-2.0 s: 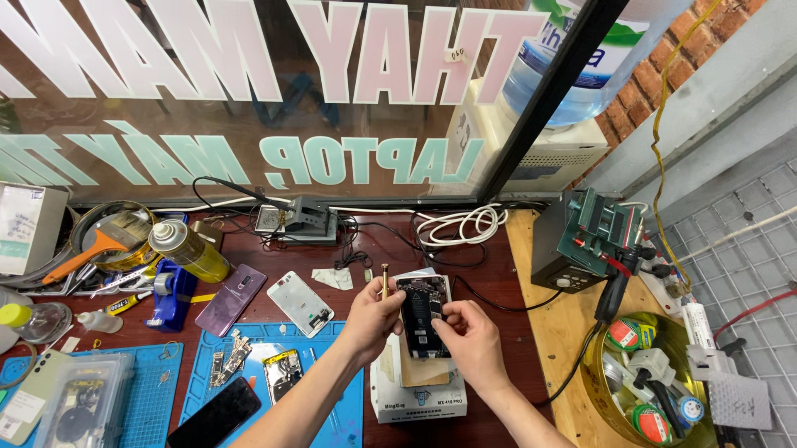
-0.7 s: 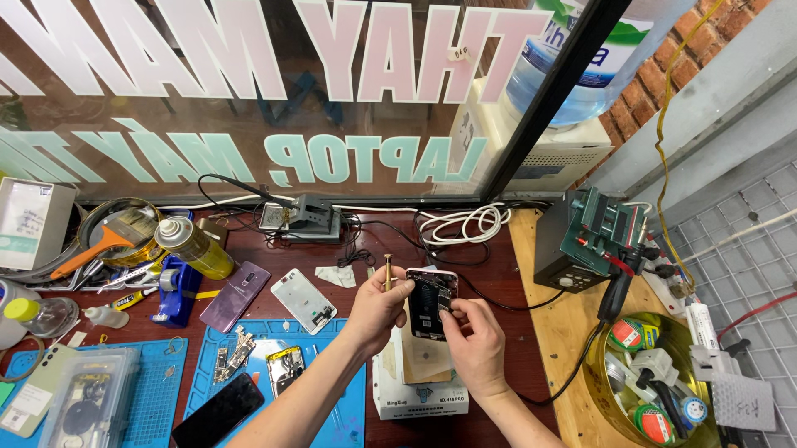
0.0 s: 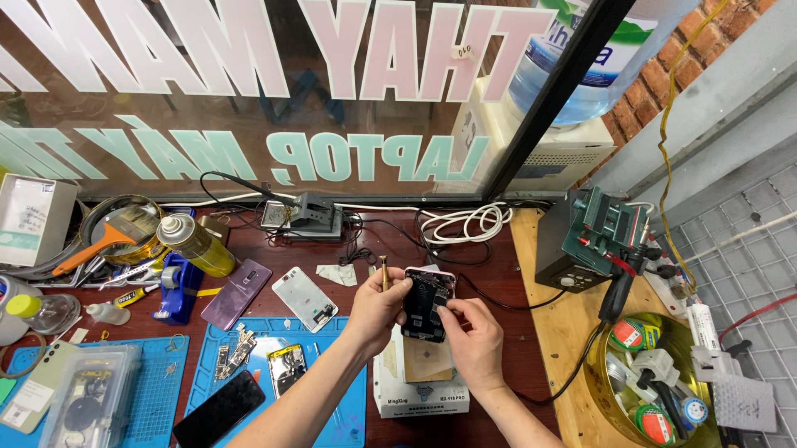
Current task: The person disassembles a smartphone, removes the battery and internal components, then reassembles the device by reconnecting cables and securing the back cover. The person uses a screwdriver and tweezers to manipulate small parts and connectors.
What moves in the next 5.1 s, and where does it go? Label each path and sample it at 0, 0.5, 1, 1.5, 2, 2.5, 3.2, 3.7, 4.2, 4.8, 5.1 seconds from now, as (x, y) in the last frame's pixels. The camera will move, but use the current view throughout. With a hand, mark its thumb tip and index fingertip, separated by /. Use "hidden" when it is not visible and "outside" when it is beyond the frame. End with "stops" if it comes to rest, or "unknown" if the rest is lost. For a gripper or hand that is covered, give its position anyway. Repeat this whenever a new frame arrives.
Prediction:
opened smartphone with exposed battery: (426, 305) (421, 299) (411, 296) (413, 297) (420, 308) (418, 299) (422, 299) (432, 321) (424, 330) stops
small gold screwdriver: (385, 274) (384, 272) (385, 270) (388, 271) (396, 268) (402, 266) (390, 257) (397, 272) (389, 290) (397, 287) (408, 297)
left hand: (408, 279)/(408, 278) (402, 278)/(401, 274) (397, 275)/(399, 271) (402, 277)/(406, 278) (412, 284)/(411, 277) (414, 284)/(419, 273) (407, 264)/(409, 265) (411, 277)/(407, 288) (404, 306)/(402, 296) (404, 300)/(405, 289) (408, 302)/(409, 295)
right hand: (440, 311)/(443, 307) (428, 324)/(432, 314) (408, 329)/(411, 317) (408, 327)/(413, 318) (423, 299)/(423, 285) (421, 299)/(423, 290) (427, 295)/(430, 285) (446, 289)/(441, 294) (436, 296)/(438, 298) stops

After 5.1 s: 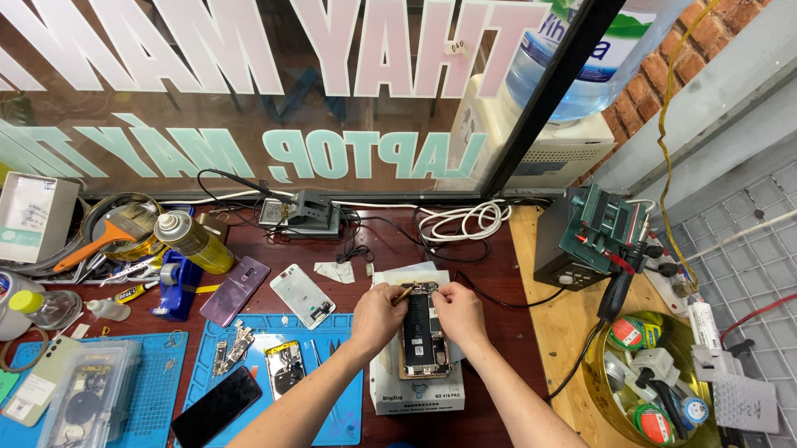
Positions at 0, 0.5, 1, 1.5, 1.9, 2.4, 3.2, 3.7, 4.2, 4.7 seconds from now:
small gold screwdriver: (405, 294) (410, 309) (412, 308) (412, 308) (412, 308) (412, 309) (410, 310) (383, 270) (396, 268) (393, 271)
left hand: (404, 299)/(406, 292) (407, 318)/(408, 297) (407, 319)/(408, 296) (407, 319)/(408, 295) (407, 318)/(406, 295) (408, 318)/(407, 296) (408, 317)/(408, 297) (395, 281)/(395, 271) (405, 285)/(405, 269) (404, 290)/(406, 275)

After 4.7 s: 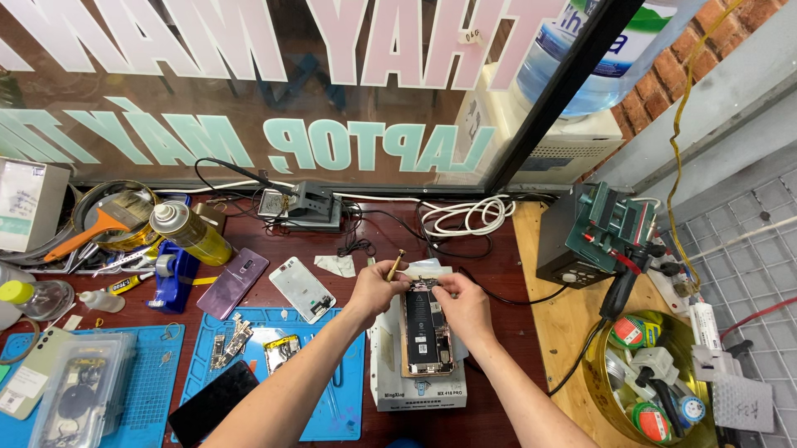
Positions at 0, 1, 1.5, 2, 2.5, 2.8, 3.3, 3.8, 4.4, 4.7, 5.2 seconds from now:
small gold screwdriver: (394, 266) (393, 262) (392, 260) (393, 263) (392, 262) (392, 263) (405, 314) (335, 311) (357, 350) stops
metal tweezers: (316, 366) (316, 366) (316, 366) (316, 366) (316, 366) (316, 366) (316, 366) (316, 366) (374, 330) (400, 313) (439, 289)
left hand: (405, 286)/(406, 270) (409, 286)/(410, 272) (410, 284)/(409, 271) (409, 286)/(411, 275) (409, 285)/(410, 275) (410, 284)/(410, 273) (419, 318)/(407, 330) (344, 315)/(346, 314) (325, 345)/(317, 340) (315, 338)/(307, 327) (413, 266)/(409, 252)
right hand: (435, 287)/(436, 280) (425, 284)/(418, 256) (430, 288)/(424, 259) (427, 282)/(417, 258) (425, 287)/(419, 263) (426, 283)/(418, 261) (432, 280)/(425, 266) (479, 308)/(481, 304) (437, 283)/(436, 274) (458, 278)/(456, 273) (427, 291)/(423, 289)

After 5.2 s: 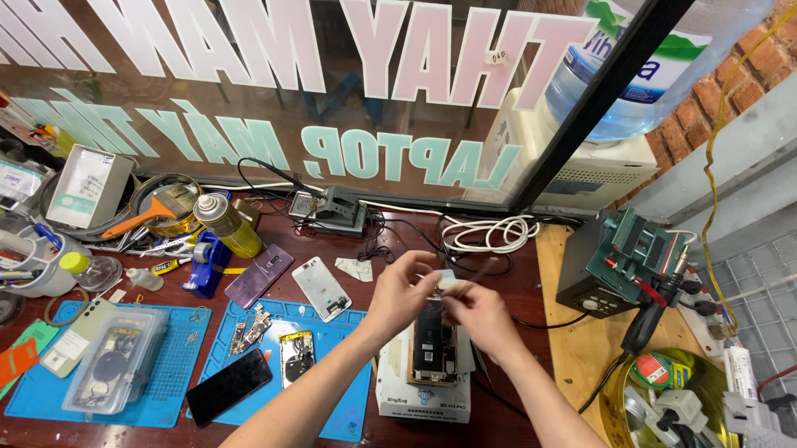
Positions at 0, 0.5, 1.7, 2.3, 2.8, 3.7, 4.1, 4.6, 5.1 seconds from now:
metal tweezers: (446, 292) (499, 268) (452, 246) (489, 272) (489, 279) (463, 261) stops
left hand: (433, 275)/(430, 261) (422, 291)/(420, 282) (425, 293)/(424, 291) (426, 296)/(426, 292) (424, 295)/(425, 291) (431, 293)/(424, 291) (431, 293)/(424, 295) (431, 298)/(426, 294) (431, 304)/(430, 302)
right hand: (444, 301)/(441, 300) (476, 274)/(472, 278) (441, 266)/(446, 274) (465, 282)/(466, 284) (466, 286)/(465, 287) (451, 293)/(453, 294) (451, 295)/(452, 295) (451, 294)/(455, 297) (454, 294)/(459, 299)

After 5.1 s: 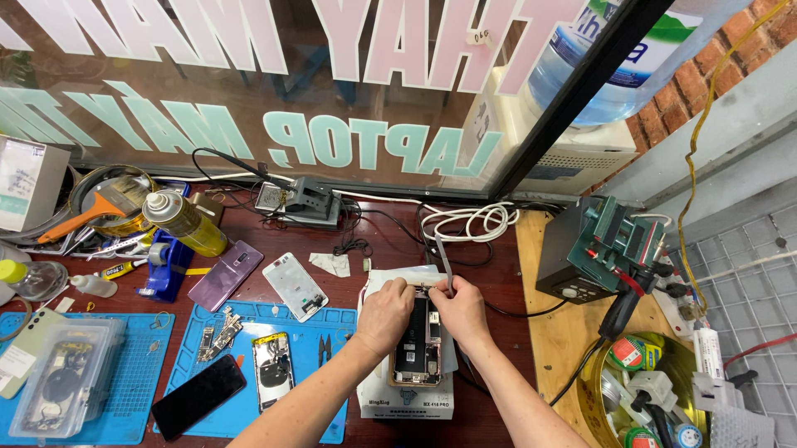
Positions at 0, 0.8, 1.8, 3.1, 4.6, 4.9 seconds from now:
left hand: (409, 301)/(408, 299) (413, 297)/(405, 292) (409, 295)/(413, 287) (414, 288)/(411, 287) (399, 285)/(406, 281) (398, 284)/(405, 278)

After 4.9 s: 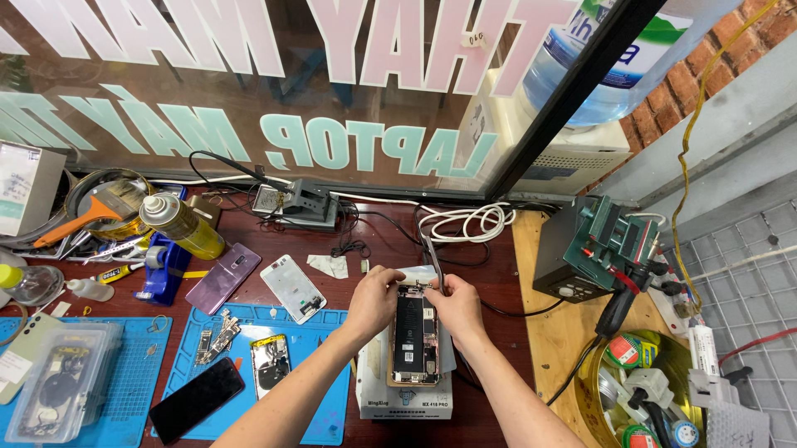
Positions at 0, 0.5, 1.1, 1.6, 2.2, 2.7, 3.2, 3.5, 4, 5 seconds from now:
metal tweezers: (435, 264) (438, 259) (470, 238) (477, 262) (445, 255) (440, 244) (450, 253) (451, 254) (447, 249) (445, 243)
left hand: (394, 283)/(401, 278) (402, 287)/(403, 283) (400, 287)/(401, 284) (402, 287)/(401, 284) (401, 286)/(401, 282) (399, 284)/(399, 283) (401, 288)/(404, 283) (408, 291)/(408, 286) stops
right hand: (427, 291)/(429, 292) (434, 287)/(434, 273) (467, 258)/(447, 270) (446, 268)/(441, 273) (428, 261)/(430, 270) (419, 256)/(426, 270) (432, 260)/(431, 265) (432, 259)/(432, 266) (425, 259)/(428, 267) (425, 257)/(430, 270)

